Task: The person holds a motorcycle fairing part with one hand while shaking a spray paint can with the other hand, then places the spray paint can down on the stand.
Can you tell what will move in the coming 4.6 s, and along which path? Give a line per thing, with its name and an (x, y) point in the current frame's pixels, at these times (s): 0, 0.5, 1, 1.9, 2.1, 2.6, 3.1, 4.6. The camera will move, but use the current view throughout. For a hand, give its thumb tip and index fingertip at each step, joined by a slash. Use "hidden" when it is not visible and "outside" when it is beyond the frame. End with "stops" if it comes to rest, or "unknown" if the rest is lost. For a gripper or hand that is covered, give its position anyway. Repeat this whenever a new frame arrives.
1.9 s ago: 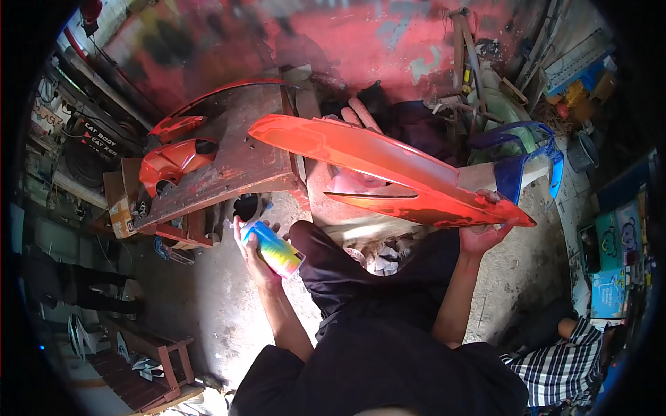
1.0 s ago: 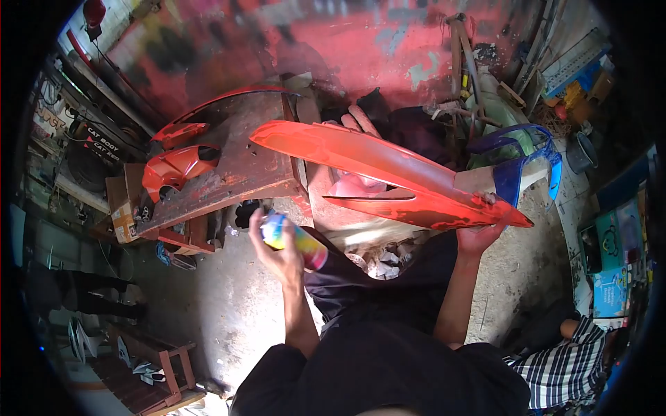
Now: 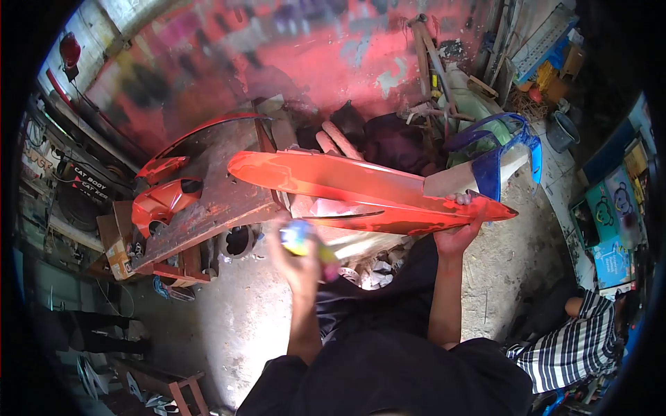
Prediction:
long red motorcycle fairing: (369, 188) (369, 189) (369, 190) (377, 193) (377, 192) (378, 181) (380, 167) (355, 181)
rainbow spray paint can: (309, 249) (305, 237) (270, 229) (344, 244) (329, 243) (345, 255) (297, 270) (314, 275)
left hand: (314, 232)/(287, 217) (301, 217)/(275, 205) (262, 208)/(231, 201) (356, 238)/(330, 213) (337, 228)/(307, 210) (356, 244)/(333, 227) (288, 252)/(262, 242) (318, 264)/(297, 249)
right hand: (485, 208)/(469, 202) (481, 206)/(465, 205) (478, 208)/(462, 207) (479, 207)/(462, 205) (477, 208)/(460, 206) (475, 192)/(457, 193) (474, 179)/(458, 185) (435, 182)/(424, 190)

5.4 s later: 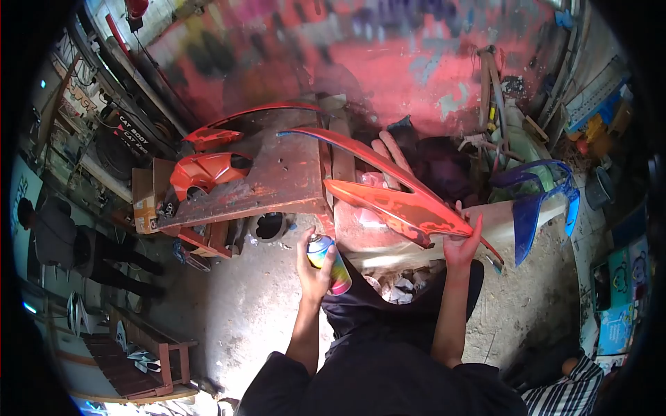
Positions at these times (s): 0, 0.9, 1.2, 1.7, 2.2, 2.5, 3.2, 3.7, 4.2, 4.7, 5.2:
long red motorcycle fairing: (404, 192) (418, 207) (418, 221) (421, 213) (419, 216) (419, 217) (418, 217) (418, 217) (419, 217) (417, 216) (416, 224)
rainbow spray paint can: (329, 264) (314, 264) (302, 233) (322, 230) (324, 237) (310, 221) (306, 216) (288, 204) (288, 204) (307, 225) (298, 232)
left hand: (334, 248)/(312, 231) (315, 245)/(296, 230) (299, 214)/(278, 202) (326, 217)/(307, 199) (325, 224)/(306, 206) (305, 205)/(290, 193) (309, 200)/(288, 183) (287, 184)/(272, 171) (283, 183)/(269, 175) (308, 207)/(299, 186) (298, 212)/(286, 192)
right hand: (480, 215)/(469, 213) (508, 221)/(497, 231) (511, 225)/(502, 235) (514, 215)/(507, 226) (514, 220)/(506, 226) (513, 223)/(505, 229) (512, 225)/(504, 231) (513, 225)/(504, 231) (512, 225)/(504, 232) (513, 226)/(504, 233) (508, 234)/(500, 239)

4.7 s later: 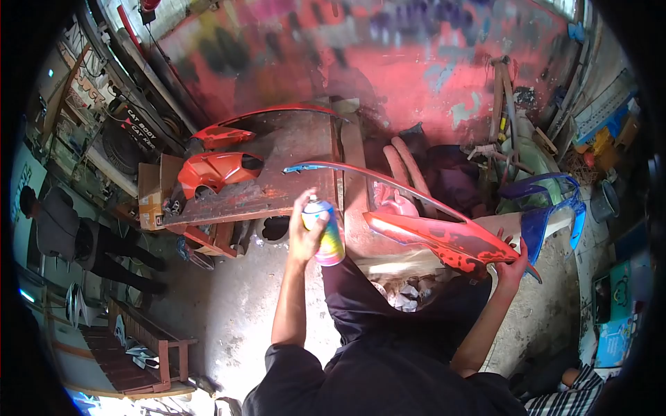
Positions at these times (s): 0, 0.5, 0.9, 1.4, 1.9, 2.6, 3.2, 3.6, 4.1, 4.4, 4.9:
rainbow spray paint can: (324, 232) (314, 238) (322, 233) (373, 258) (417, 282) (338, 252) (334, 253) (360, 264) (347, 255) (306, 235) (318, 260)
left hand: (327, 215)/(317, 192) (314, 218)/(303, 197) (321, 208)/(304, 193) (381, 240)/(367, 220) (430, 269)/(424, 243) (332, 227)/(307, 214) (327, 229)/(304, 215) (357, 244)/(337, 225) (346, 237)/(326, 215) (299, 210)/(284, 202) (306, 236)/(287, 218)
right hand: (523, 239)/(514, 245) (518, 246)/(510, 252) (514, 250)/(505, 255) (512, 251)/(504, 256) (514, 250)/(505, 255) (520, 248)/(510, 253) (518, 247)/(510, 252) (519, 246)/(510, 253) (522, 246)/(512, 252) (524, 250)/(513, 250) (527, 253)/(520, 240)

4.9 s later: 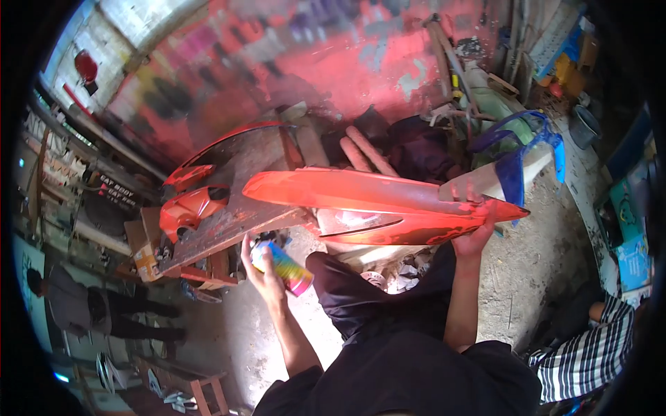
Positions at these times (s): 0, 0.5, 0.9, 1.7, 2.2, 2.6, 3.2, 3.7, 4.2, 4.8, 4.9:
long red motorcycle fairing: (383, 201) (389, 200) (395, 194) (400, 200) (396, 201) (391, 202) (393, 202) (394, 202) (392, 206) (399, 211) (397, 211)
rainbow spray paint can: (283, 267) (300, 279) (298, 284) (293, 279) (264, 253) (264, 261) (319, 270) (317, 268) (289, 289) (304, 290) (299, 288)
left hand: (264, 249)/(246, 237) (284, 259)/(272, 247) (285, 264)/(273, 252) (283, 258)/(265, 241) (256, 227)/(241, 219) (251, 239)/(235, 232) (326, 255)/(305, 236) (324, 255)/(302, 233) (275, 270)/(250, 261) (285, 272)/(276, 262) (272, 275)/(280, 263)
right hand: (496, 204)/(483, 193) (497, 193)/(486, 195) (510, 183)/(496, 188) (528, 186)/(511, 195) (527, 183)/(512, 195) (528, 185)/(513, 195) (526, 185)/(513, 198) (523, 184)/(512, 198) (524, 204)/(510, 208) (543, 215)/(525, 220) (542, 212)/(524, 219)

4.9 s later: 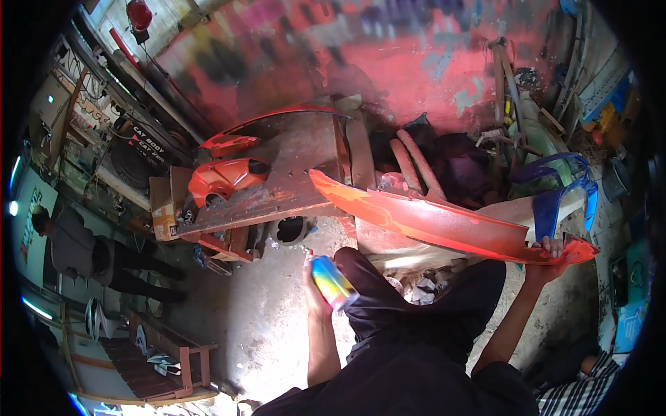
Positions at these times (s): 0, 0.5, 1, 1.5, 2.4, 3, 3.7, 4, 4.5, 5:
long red motorcycle fairing: (445, 225) (446, 225) (444, 228) (449, 224) (450, 210) (450, 214) (448, 213) (410, 181) (396, 169) (399, 186)
rainbow spray paint can: (332, 282) (321, 279) (324, 278) (330, 269) (330, 273) (338, 274) (365, 277) (350, 280) (341, 288) (339, 287)
left hand: (308, 263)/(316, 253) (298, 265)/(320, 254) (297, 259)/(328, 243) (303, 256)/(331, 247) (312, 258)/(329, 251) (316, 256)/(342, 255) (353, 258)/(338, 233) (340, 265)/(329, 241) (329, 271)/(321, 247) (328, 270)/(320, 247)
right hand: (575, 255)/(558, 258) (581, 249)/(562, 256) (580, 250)/(562, 256) (581, 247)/(564, 247) (579, 245)/(560, 220) (565, 239)/(544, 216) (559, 241)/(543, 221) (546, 239)/(532, 216) (520, 223)/(498, 193) (510, 232)/(487, 205)

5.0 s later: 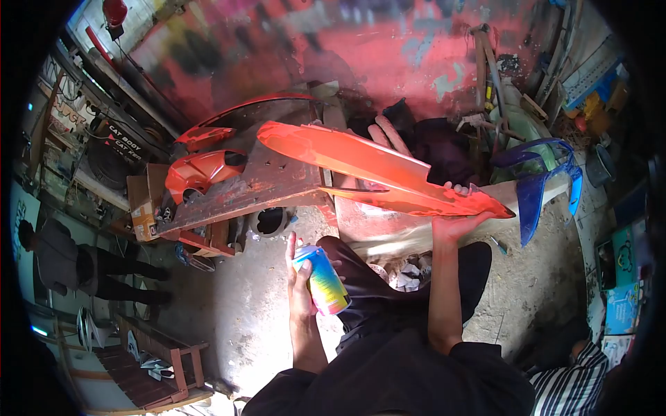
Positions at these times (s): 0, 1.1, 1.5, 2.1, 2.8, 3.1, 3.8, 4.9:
long red motorcycle fairing: (380, 172) (392, 178) (393, 180) (398, 182) (405, 185) (406, 186) (412, 192) (406, 198)
rainbow spray paint can: (323, 280) (359, 279) (354, 275) (340, 258) (402, 270) (440, 274) (368, 273) (363, 264)
left hand: (310, 262)/(301, 239) (356, 261)/(332, 242) (352, 262)/(322, 244) (335, 236)/(309, 226) (413, 261)/(391, 237) (447, 269)/(438, 238) (373, 258)/(352, 235) (343, 233)/(363, 224)
right hand: (496, 217)/(472, 189) (500, 222)/(478, 193) (500, 222)/(479, 192) (499, 227)/(478, 195) (499, 223)/(478, 186) (499, 222)/(477, 189) (496, 220)/(472, 207) (480, 211)/(467, 214)

